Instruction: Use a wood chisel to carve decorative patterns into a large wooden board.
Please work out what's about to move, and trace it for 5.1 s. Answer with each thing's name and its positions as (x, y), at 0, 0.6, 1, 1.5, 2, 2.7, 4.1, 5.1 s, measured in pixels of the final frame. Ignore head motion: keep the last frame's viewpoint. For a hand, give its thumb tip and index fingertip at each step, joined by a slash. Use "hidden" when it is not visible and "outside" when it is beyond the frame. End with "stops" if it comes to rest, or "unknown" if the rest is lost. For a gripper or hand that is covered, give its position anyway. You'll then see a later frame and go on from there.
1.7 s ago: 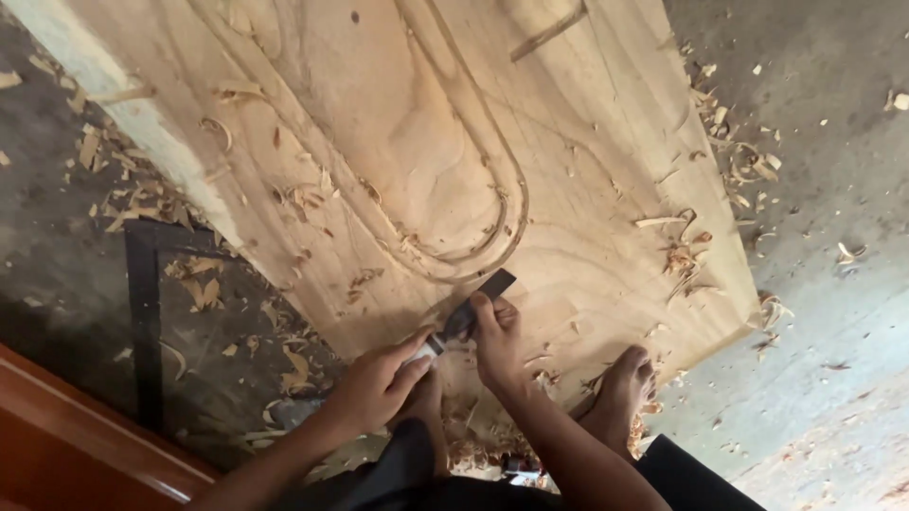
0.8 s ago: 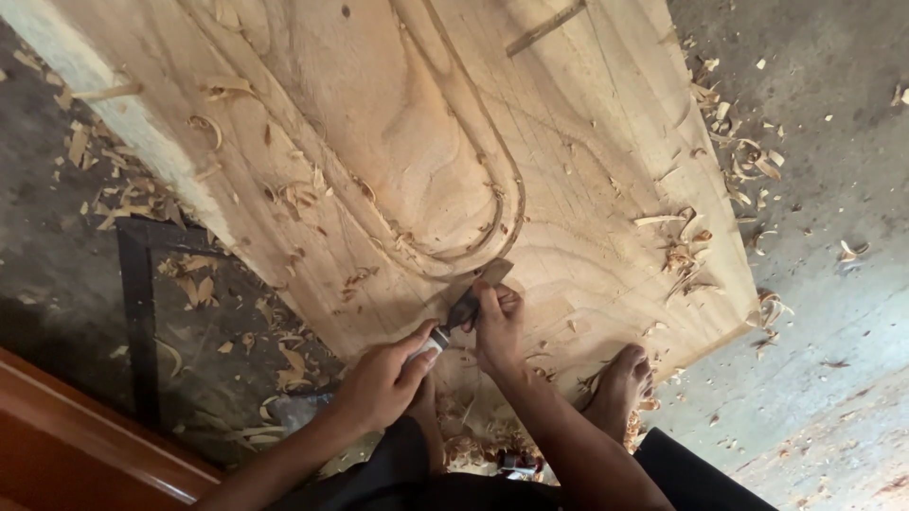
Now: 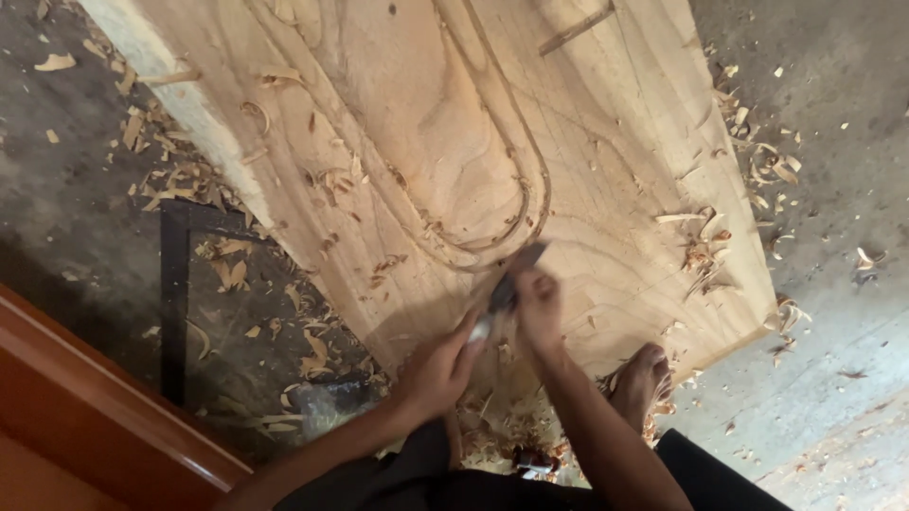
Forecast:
wood chisel with white handle: (498, 298) (537, 311) (468, 335) (466, 334) (481, 331) (460, 337) (475, 328) (485, 332)
left hand: (480, 331)/(480, 290) (489, 318)/(493, 293) (505, 292)/(494, 284) (502, 296)/(485, 286) (515, 296)/(496, 289) (498, 299)/(481, 290) (497, 290)/(496, 304) (506, 287)/(509, 292)
right hand: (525, 258)/(518, 276) (521, 322)/(526, 293) (482, 329)/(461, 336) (479, 322)/(458, 334) (490, 326)/(467, 336) (474, 327)/(453, 339) (460, 333)/(469, 308) (472, 341)/(477, 311)

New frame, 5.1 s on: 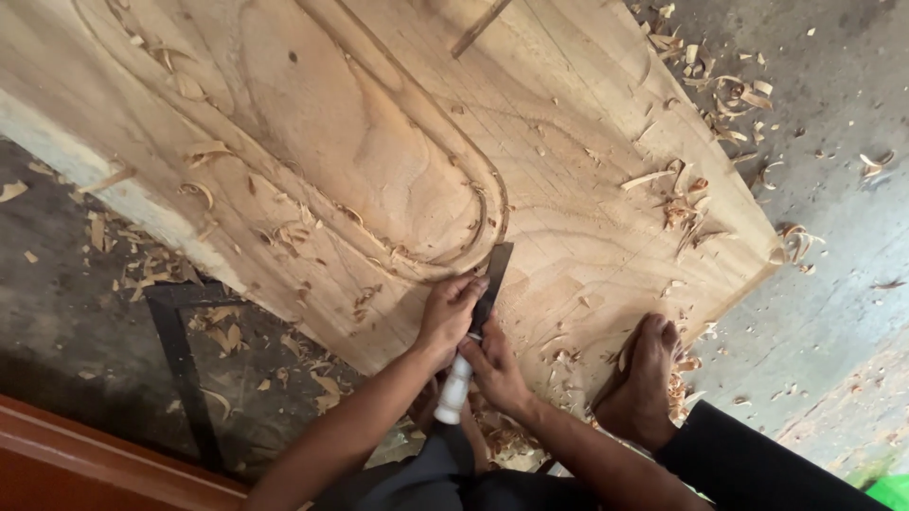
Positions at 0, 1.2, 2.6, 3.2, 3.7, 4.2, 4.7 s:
wood chisel with white handle: (476, 329) (464, 317) (500, 302) (605, 257) (481, 330) (470, 329) (479, 328)
left hand: (485, 281)/(492, 285) (441, 345)/(452, 313) (498, 339)/(489, 300) (520, 272)/(523, 235) (485, 264)/(474, 267) (482, 282)/(488, 291) (490, 279)/(487, 298)
right hand: (463, 342)/(463, 312) (472, 301)/(477, 304) (506, 280)/(510, 279) (559, 283)/(571, 247) (474, 341)/(488, 308) (463, 338)/(489, 300) (472, 337)/(494, 298)

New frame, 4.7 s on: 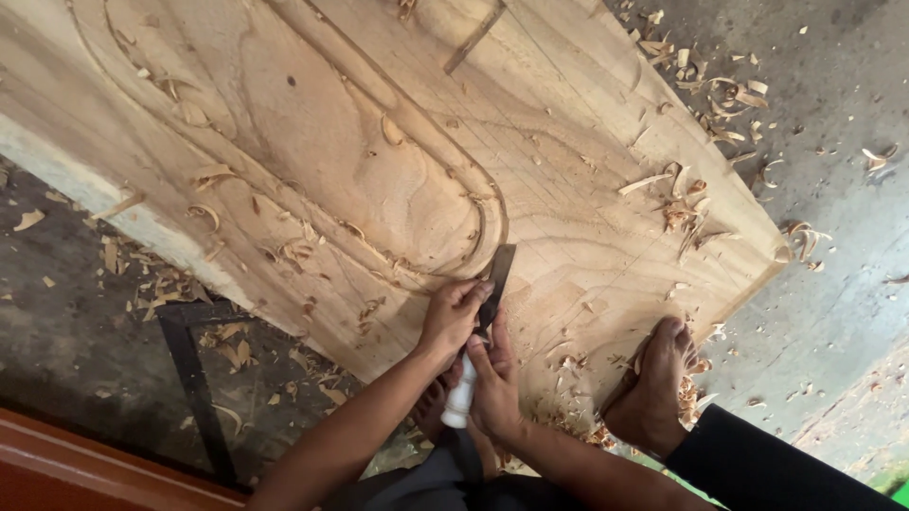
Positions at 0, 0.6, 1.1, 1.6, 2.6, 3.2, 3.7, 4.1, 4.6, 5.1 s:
wood chisel with white handle: (480, 332) (489, 330) (487, 331) (491, 324) (487, 327) (498, 318) (505, 308) (511, 303) stops
left hand: (489, 283)/(487, 303) (498, 277)/(496, 289) (497, 278)/(495, 298) (497, 272)/(497, 291) (495, 277)/(493, 299) (496, 268)/(497, 291) (501, 262)/(507, 281) (506, 258)/(512, 276) (504, 256)/(513, 269) (498, 259)/(510, 271)
right hand: (473, 342)/(495, 302) (478, 340)/(499, 298) (481, 340)/(501, 303) (486, 335)/(505, 297) (481, 338)/(501, 299) (489, 330)/(506, 288) (497, 318)/(509, 274) (504, 314)/(517, 269) (505, 312)/(515, 268) (540, 359)/(534, 329)

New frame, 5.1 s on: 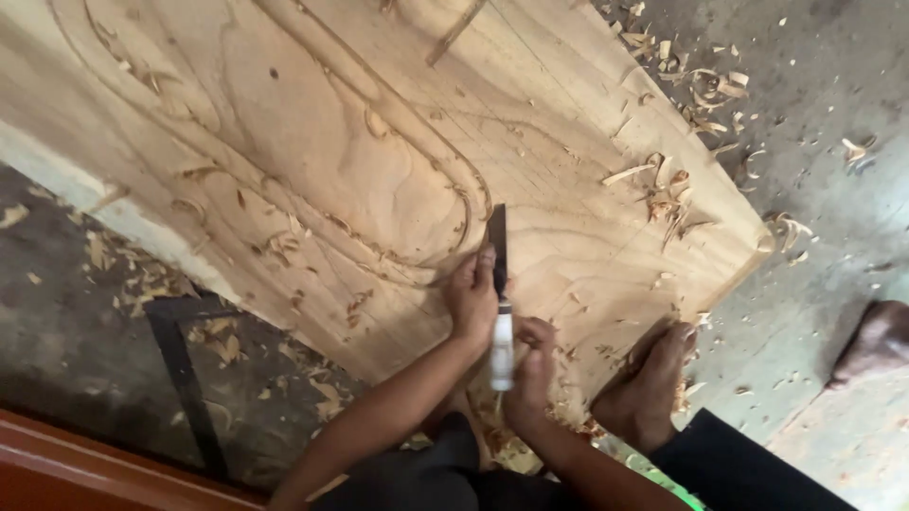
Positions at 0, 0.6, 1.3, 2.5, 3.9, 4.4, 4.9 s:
wood chisel with white handle: (503, 297) (487, 247) (492, 310) (506, 294) (522, 289) (488, 308) (495, 302)
left hand: (487, 259)/(500, 271) (469, 227)/(491, 246) (483, 270)/(500, 276) (488, 259)/(503, 266) (504, 258)/(517, 265) (478, 268)/(497, 281) (483, 262)/(501, 271)
right hand: (531, 359)/(525, 328) (569, 326)/(560, 296) (495, 340)/(502, 303) (547, 359)/(540, 323) (521, 325)/(525, 280) (488, 341)/(500, 301) (495, 332)/(504, 290)

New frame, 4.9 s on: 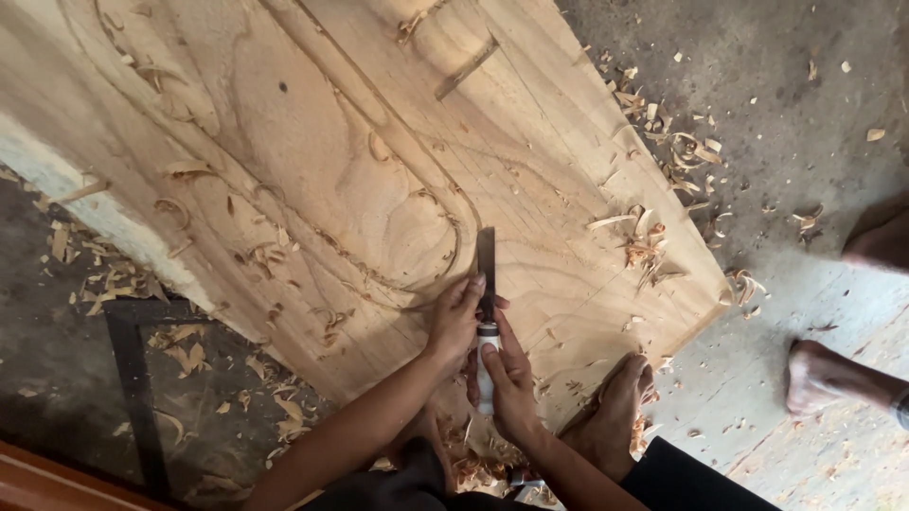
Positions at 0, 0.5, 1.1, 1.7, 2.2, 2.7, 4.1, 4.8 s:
wood chisel with white handle: (487, 318) (491, 311) (488, 319) (495, 308) (498, 300) (499, 299) (487, 308) (496, 295)
left hand: (478, 278)/(494, 288) (477, 271)/(494, 280) (480, 277)/(497, 288) (483, 270)/(498, 277) (477, 272)/(496, 270) (477, 267)/(498, 270) (468, 274)/(485, 267) (476, 265)/(494, 270)
right hand: (487, 348)/(496, 307) (494, 338)/(499, 297) (489, 349)/(496, 311) (499, 335)/(502, 294) (504, 329)/(502, 290) (507, 328)/(505, 287) (496, 353)/(501, 313) (511, 333)/(505, 295)

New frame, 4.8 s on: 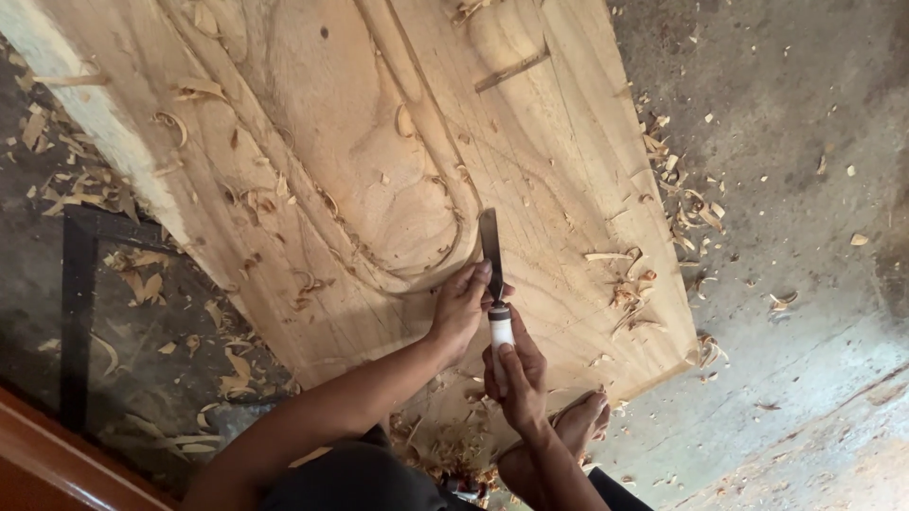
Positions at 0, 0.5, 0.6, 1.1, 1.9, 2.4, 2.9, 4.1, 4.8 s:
wood chisel with white handle: (497, 302) (494, 304) (498, 301) (523, 312) (535, 316) (510, 319) (477, 331) (391, 313) (275, 258)
left hand: (484, 267)/(499, 276) (480, 265)/(495, 275) (483, 266)/(499, 280) (512, 278)/(527, 294) (445, 292)/(477, 279) (436, 305)/(435, 301) (439, 381)/(448, 307) (377, 360)/(377, 334) (285, 300)/(290, 285)
right hand: (506, 344)/(506, 304) (556, 360)/(554, 320) (573, 371)/(563, 332) (529, 354)/(537, 315) (539, 331)/(533, 305) (498, 333)/(503, 308) (454, 340)/(467, 323) (434, 333)/(424, 329) (443, 355)/(433, 347)

